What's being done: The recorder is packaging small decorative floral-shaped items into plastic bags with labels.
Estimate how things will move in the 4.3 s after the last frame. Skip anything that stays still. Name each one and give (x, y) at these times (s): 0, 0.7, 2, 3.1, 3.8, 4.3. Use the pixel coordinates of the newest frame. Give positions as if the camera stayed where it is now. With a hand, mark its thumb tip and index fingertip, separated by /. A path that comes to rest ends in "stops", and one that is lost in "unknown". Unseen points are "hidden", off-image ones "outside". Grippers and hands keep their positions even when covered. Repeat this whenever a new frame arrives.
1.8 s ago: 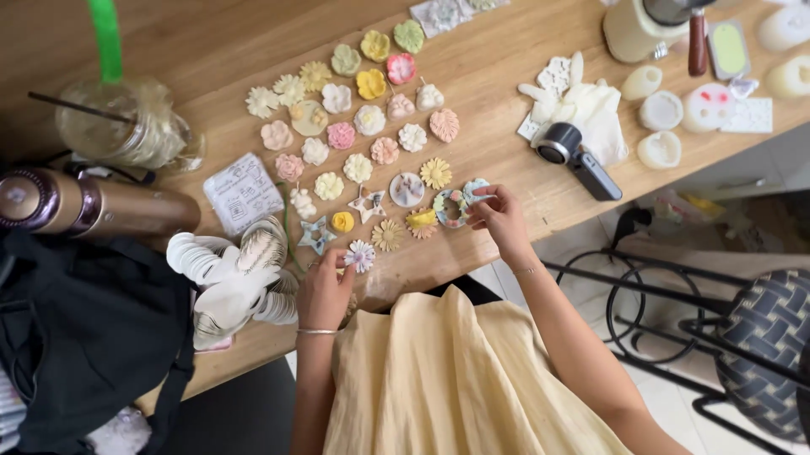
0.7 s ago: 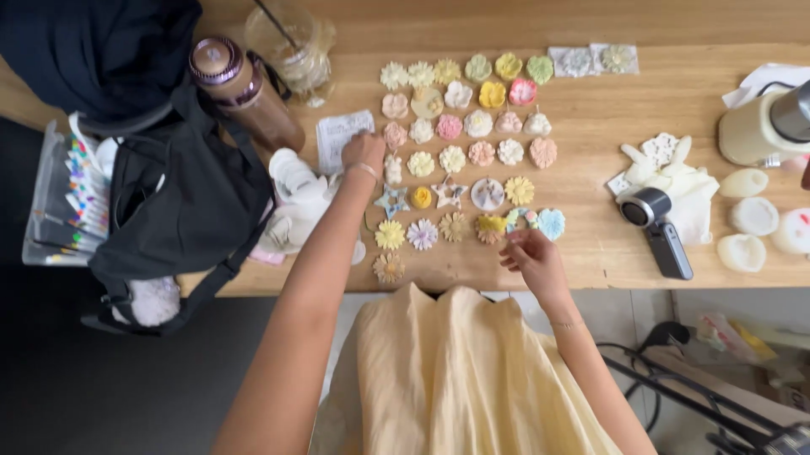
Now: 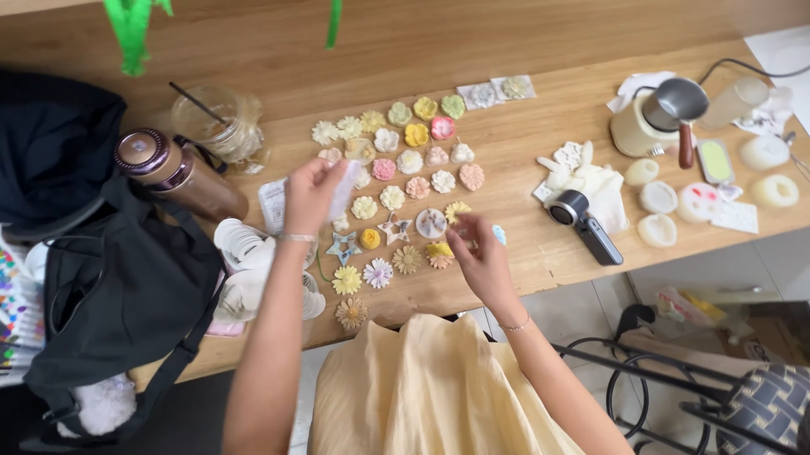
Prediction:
clear plastic bag with printed white label: (339, 190) (455, 247) (465, 274) (458, 287) (418, 310) (397, 309)
left hand: (346, 168)/(341, 185) (429, 215)/(432, 229) (460, 235)/(459, 241) (468, 281)/(484, 260) (428, 352)/(445, 254) (420, 342)/(413, 266)
right hand: (450, 235)/(458, 219) (480, 231)/(462, 239) (447, 283)/(463, 255) (453, 302)/(451, 293) (434, 329)/(406, 321) (428, 327)/(406, 309)

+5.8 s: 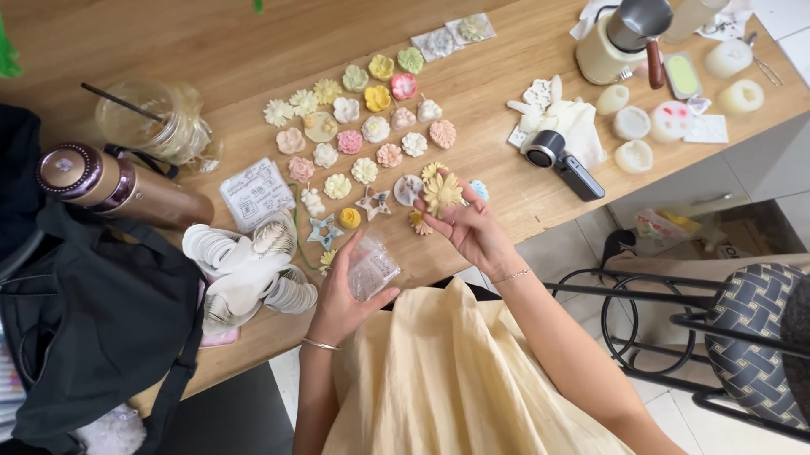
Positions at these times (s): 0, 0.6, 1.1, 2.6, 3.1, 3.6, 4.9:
tan daisy-shaped ornament: (442, 192) (475, 182) (477, 193) (471, 197) (463, 200) (457, 197) (443, 194)
right hand: (448, 212)/(441, 170) (503, 183)/(483, 151) (513, 185)/(471, 171) (505, 187)/(444, 185) (456, 224)/(458, 166) (474, 204)/(459, 163) (474, 186)/(456, 175)

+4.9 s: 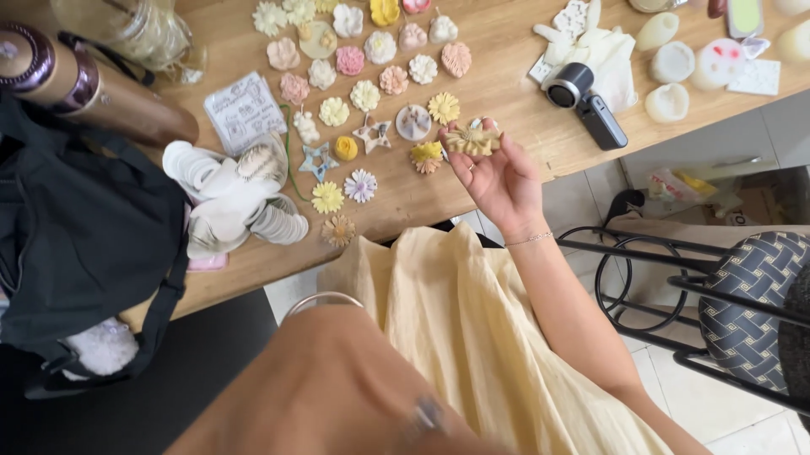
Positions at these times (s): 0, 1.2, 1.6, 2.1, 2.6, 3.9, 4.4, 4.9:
clear plastic bag with printed white label: hidden (432, 161) (437, 165) (443, 174) (424, 168) (439, 179) (451, 183) (451, 196)
tan daisy-shaped ornament: (472, 140) (475, 131) (473, 134) (471, 144) (503, 134) (465, 163) (460, 178) (453, 202)
right hand: (507, 135)/(487, 121) (497, 145)/(499, 105) (494, 146)/(492, 116) (496, 143)/(470, 127) (531, 124)/(482, 131) (471, 187)/(474, 135) (482, 176)/(479, 143) (472, 182)/(473, 155)

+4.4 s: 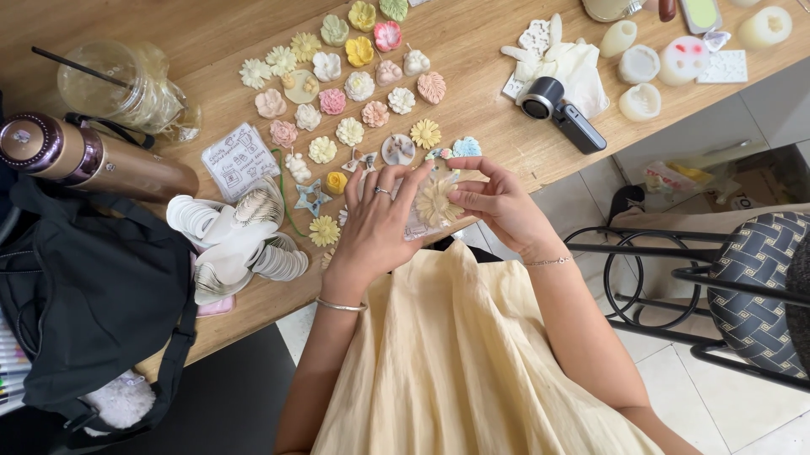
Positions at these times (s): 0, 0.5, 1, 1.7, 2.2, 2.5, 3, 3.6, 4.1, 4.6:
clear plastic bag with printed white label: (428, 205) (430, 216) (421, 200) (411, 192) (415, 185) (420, 193) (412, 183) (426, 208) (435, 198) (422, 181)
tan daisy-shaped ornament: (437, 198) (434, 221) (438, 194) (427, 184) (409, 188) (411, 199) (411, 193) (427, 217) (433, 208) (416, 192)
left hand: (426, 239)/(428, 161) (428, 250)/(441, 167) (436, 221)/(391, 151) (410, 197)/(409, 174) (414, 195)/(414, 172) (406, 197)/(414, 181) (405, 199)/(409, 175) (413, 200)/(416, 189) (433, 217)/(414, 159) (418, 203)/(417, 175)
right hand: (456, 195)/(450, 164) (449, 200)/(447, 175) (456, 182)/(461, 166) (468, 173)/(472, 152) (456, 189)/(465, 141) (476, 188)/(468, 154) (476, 166)/(476, 139) (458, 187)/(458, 182) (474, 169)/(469, 178) (449, 180)/(440, 174)

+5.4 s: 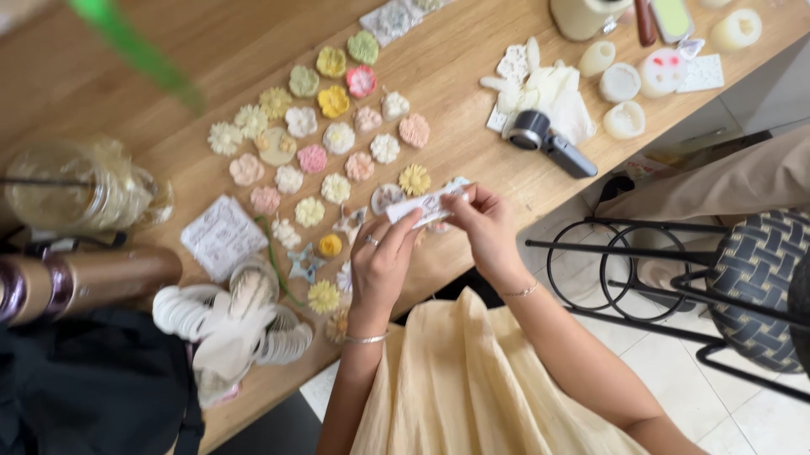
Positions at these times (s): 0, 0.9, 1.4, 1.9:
clear plastic bag with printed white label: (427, 206) (528, 140) (560, 127) (530, 111)
tan daisy-shaped ornament: (432, 221) (531, 139) (562, 126) (532, 106)
left hand: (414, 228)/(416, 209) (535, 147)/(520, 125) (555, 126)/(521, 117) (521, 114)/(488, 108)
right hand: (451, 198)/(452, 209) (563, 127)/(543, 137) (583, 135)/(568, 115) (549, 123)/(538, 108)

